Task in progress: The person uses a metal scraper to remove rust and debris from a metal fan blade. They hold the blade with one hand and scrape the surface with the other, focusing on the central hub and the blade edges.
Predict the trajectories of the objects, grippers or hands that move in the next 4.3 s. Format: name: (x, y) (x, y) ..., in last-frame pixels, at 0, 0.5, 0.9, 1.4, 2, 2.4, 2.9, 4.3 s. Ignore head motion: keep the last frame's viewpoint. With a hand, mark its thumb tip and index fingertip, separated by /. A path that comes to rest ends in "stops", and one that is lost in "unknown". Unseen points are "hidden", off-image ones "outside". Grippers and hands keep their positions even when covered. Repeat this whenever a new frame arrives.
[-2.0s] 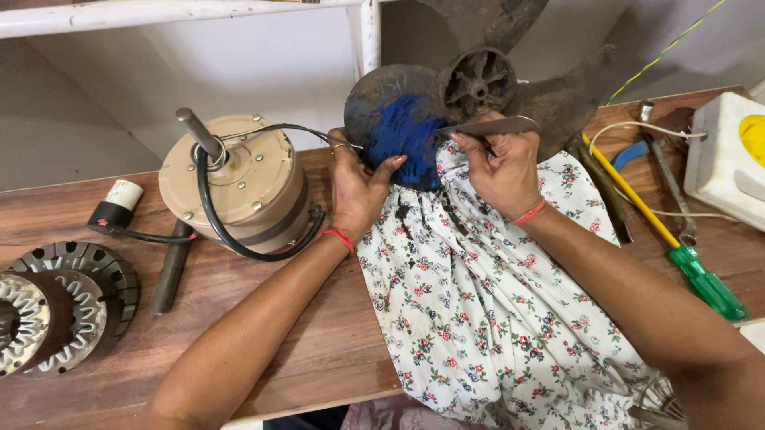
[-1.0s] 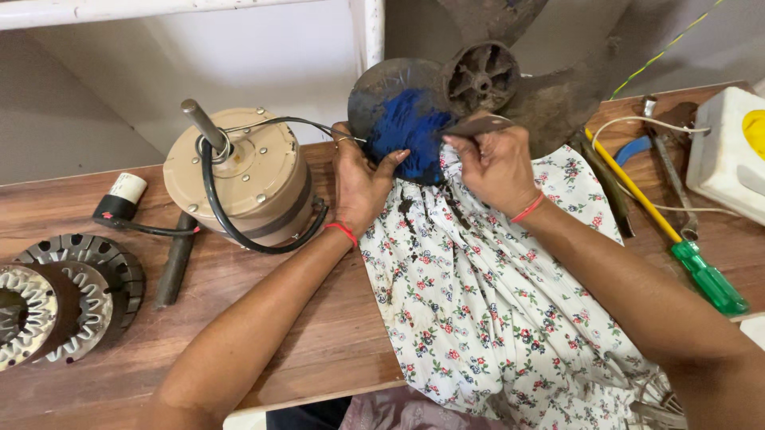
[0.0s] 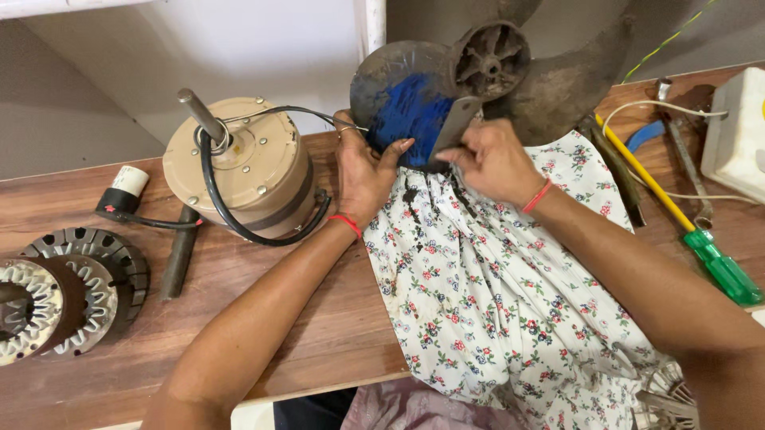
dirty three-blade fan propeller: (491, 61) (492, 63) (492, 62) (487, 62) (491, 60) (489, 62) (498, 61) (468, 54)
flat metal scraper: (454, 127) (461, 131) (457, 141) (460, 139) (464, 127) (456, 132) (441, 143) (488, 138)
left hand: (408, 139)/(366, 117) (407, 137)/(365, 117) (407, 137)/(364, 117) (401, 137)/(363, 115) (403, 136)/(363, 116) (400, 137)/(361, 115) (406, 135)/(368, 110) (404, 255)/(376, 194)
right hand: (449, 149)/(465, 154) (450, 157)/(446, 148) (455, 163)/(464, 160) (455, 158)/(464, 159) (454, 149)/(454, 144) (448, 159)/(446, 150) (439, 168)/(448, 164) (464, 172)/(455, 157)

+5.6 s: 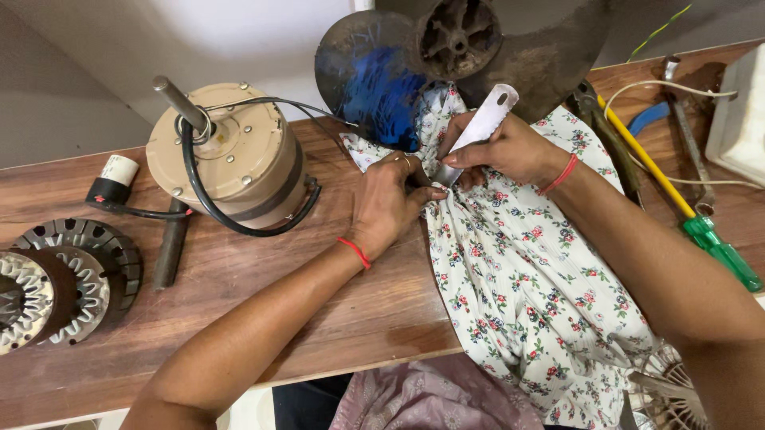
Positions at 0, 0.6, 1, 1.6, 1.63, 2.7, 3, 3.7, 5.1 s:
flat metal scraper: (477, 131) (484, 119) (514, 95) (525, 88) (525, 89) (600, 46) (562, 71) (518, 107) (492, 129)
white floral cloth: (526, 257) (533, 258) (532, 257) (511, 252) (512, 253) (498, 231) (478, 246) (481, 252) (475, 258)
left hand: (441, 195)/(417, 187) (445, 191)/(421, 184) (442, 190)/(421, 186) (405, 212)/(411, 197) (418, 224)/(431, 208) (402, 89)/(405, 92) (352, 195)/(367, 142) (447, 203)/(425, 147) (439, 80)/outside
right hand: (452, 160)/(448, 157) (453, 143)/(456, 136) (478, 123)/(481, 114) (492, 128)/(493, 114) (492, 128)/(493, 115) (546, 80)/(555, 71) (512, 98)/(521, 83) (481, 130)/(482, 126) (465, 151)/(463, 144)

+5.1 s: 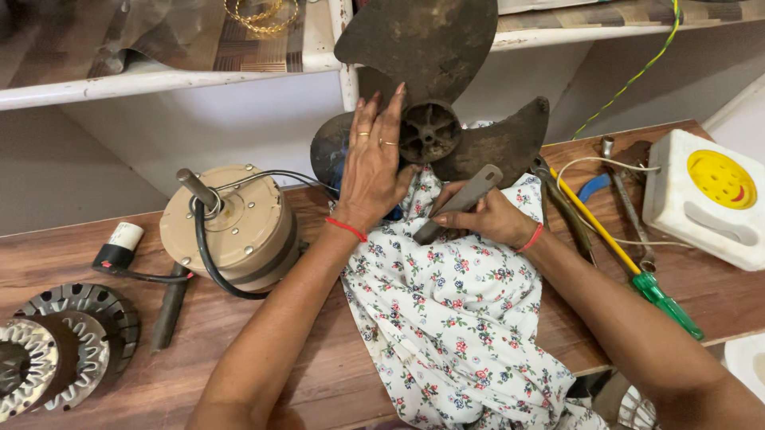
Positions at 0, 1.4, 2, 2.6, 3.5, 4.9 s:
dirty three-blade fan propeller: (428, 131) (419, 147) (424, 149) (424, 147) (429, 148) (431, 151)
flat metal scraper: (460, 202) (492, 182) (469, 200) (479, 183) (475, 198) (490, 192)
left hand: (416, 165)/(397, 92) (412, 186)/(389, 126) (410, 184)/(398, 128) (411, 184)/(397, 127) (409, 180)/(403, 125) (411, 184)/(406, 126)
right hand: (439, 219)/(437, 213) (459, 181)/(465, 164) (447, 182)/(448, 169) (448, 175)/(454, 170) (442, 179)/(453, 172) (459, 186)/(465, 176)

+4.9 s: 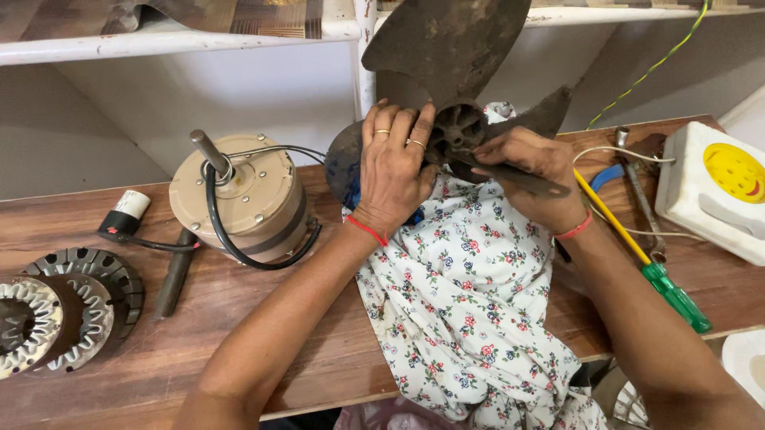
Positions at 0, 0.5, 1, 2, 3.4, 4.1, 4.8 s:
dirty three-blade fan propeller: (455, 131) (456, 129) (461, 134) (457, 132) (451, 117) (436, 123) (456, 131)
flat metal scraper: (514, 176) (487, 205) (473, 207) (463, 211) (506, 182) (487, 197) (461, 212)
left hand: (431, 165)/(432, 104) (426, 166)/(432, 105) (430, 163)/(436, 106) (426, 160)/(430, 104) (425, 123)/(435, 82) (420, 162)/(409, 102) (428, 156)/(431, 107)
right hand: (481, 169)/(489, 158) (481, 197)/(474, 174) (473, 200)/(465, 179) (466, 198)/(462, 182) (487, 184)/(483, 172) (486, 183)/(475, 165) (474, 194)/(462, 171)

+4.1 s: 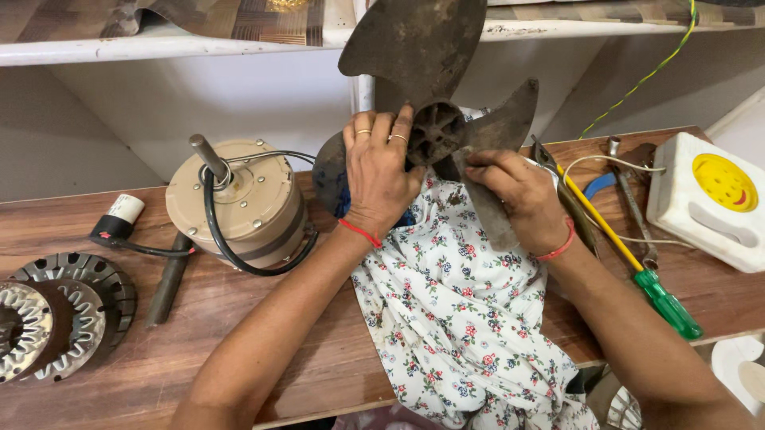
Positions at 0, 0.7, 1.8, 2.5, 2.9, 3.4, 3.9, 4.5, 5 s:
dirty three-blade fan propeller: (435, 130) (455, 138) (457, 140) (457, 139) (459, 140) (460, 139) (455, 135) (462, 136) (457, 132)
flat metal scraper: (485, 203) (459, 218) (451, 220) (481, 203) (470, 210) (472, 177) (503, 189) (463, 207) (497, 187)
left hand: (419, 168)/(409, 108) (427, 163)/(430, 114) (427, 164)/(432, 115) (421, 159)/(430, 111) (423, 157)/(433, 115) (425, 157)/(434, 115) (432, 172)/(428, 112) (430, 157)/(434, 115) (430, 167)/(429, 112)
right hand: (484, 190)/(474, 172) (472, 200)/(460, 177) (463, 195)/(454, 182) (463, 193)/(460, 179) (450, 190)/(452, 180) (453, 181)/(451, 167) (468, 177)/(474, 165) (453, 186)/(452, 177) (463, 173)/(474, 160)

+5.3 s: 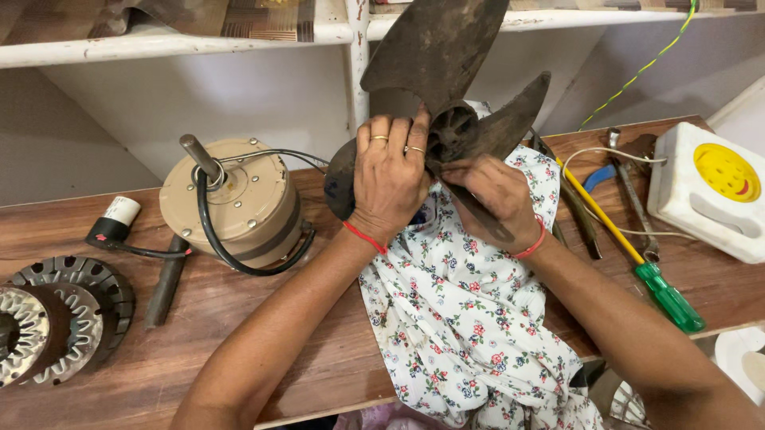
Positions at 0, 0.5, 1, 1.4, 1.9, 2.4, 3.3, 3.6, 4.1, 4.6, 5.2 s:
dirty three-blade fan propeller: (452, 129) (454, 125) (455, 127) (483, 148) (448, 119) (428, 113) (434, 122) (436, 116) (433, 107) (416, 83) (445, 80)
flat metal scraper: (476, 209) (518, 157) (480, 160) (487, 158) (495, 154) (479, 165) (504, 150) (485, 184) (509, 167) (541, 141) (508, 160)
left hand: (417, 159)/(423, 108) (425, 143)/(428, 100) (430, 156)/(433, 115) (453, 167)/(463, 124) (423, 146)/(426, 110) (399, 144)/(395, 89) (401, 146)/(402, 104) (415, 152)/(405, 100) (400, 137)/(409, 73) (389, 113)/(397, 37) (419, 81)/(464, 29)
right hand: (452, 189)/(450, 174) (475, 176)/(481, 175) (465, 189)/(465, 185) (459, 182)/(461, 167) (472, 177)/(477, 174) (459, 192)/(459, 187) (489, 176)/(494, 169) (468, 194)/(466, 180) (484, 184)/(486, 176) (499, 153)/(505, 143) (480, 184)/(481, 174)

